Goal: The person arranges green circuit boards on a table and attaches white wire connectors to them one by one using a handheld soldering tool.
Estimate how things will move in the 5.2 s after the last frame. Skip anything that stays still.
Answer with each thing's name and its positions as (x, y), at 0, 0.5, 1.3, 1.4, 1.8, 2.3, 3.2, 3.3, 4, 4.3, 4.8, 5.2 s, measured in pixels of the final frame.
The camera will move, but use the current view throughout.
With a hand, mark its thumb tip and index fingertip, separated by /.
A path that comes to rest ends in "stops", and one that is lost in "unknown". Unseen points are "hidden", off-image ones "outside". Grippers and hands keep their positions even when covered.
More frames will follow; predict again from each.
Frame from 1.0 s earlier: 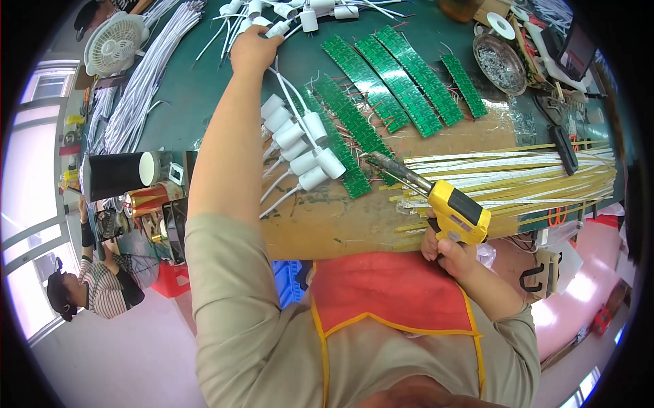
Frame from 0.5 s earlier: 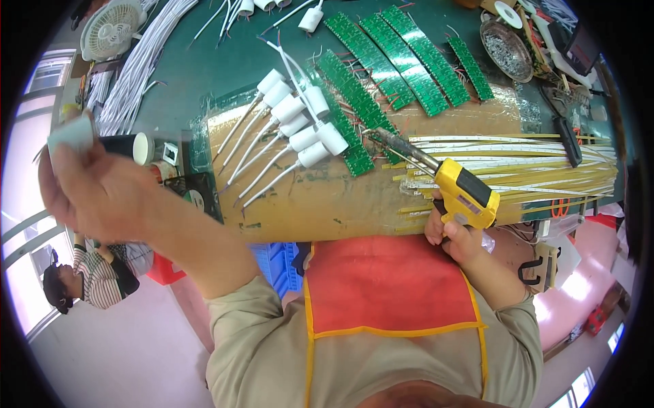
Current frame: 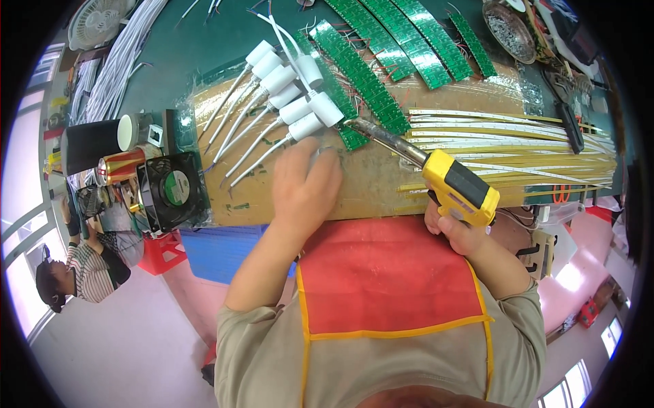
yellow soldering gun: (452, 184) (455, 192) (443, 194) (443, 194) (443, 194) (447, 193) (440, 194) (440, 195) (481, 177) (485, 172) (490, 167) (490, 168)
left hand: (330, 160)/(332, 152) (336, 153)/(334, 139) (335, 148)/(339, 138) (335, 147)/(338, 139) (336, 147)/(338, 143) (336, 149)/(339, 142) (336, 148)/(338, 144) (336, 148)/(338, 144) (336, 147)/(337, 143) (336, 151)/(336, 151) (333, 148)/(336, 142) (352, 159)/(354, 139)
right hand: (437, 223)/(428, 182) (438, 227)/(436, 214) (430, 230)/(431, 210) (430, 229)/(431, 209) (430, 227)/(431, 207) (433, 228)/(431, 205) (430, 228)/(431, 210) (429, 229)/(432, 213) (460, 215)/(451, 172) (466, 207)/(456, 165) (473, 202)/(457, 162) (474, 202)/(460, 162)

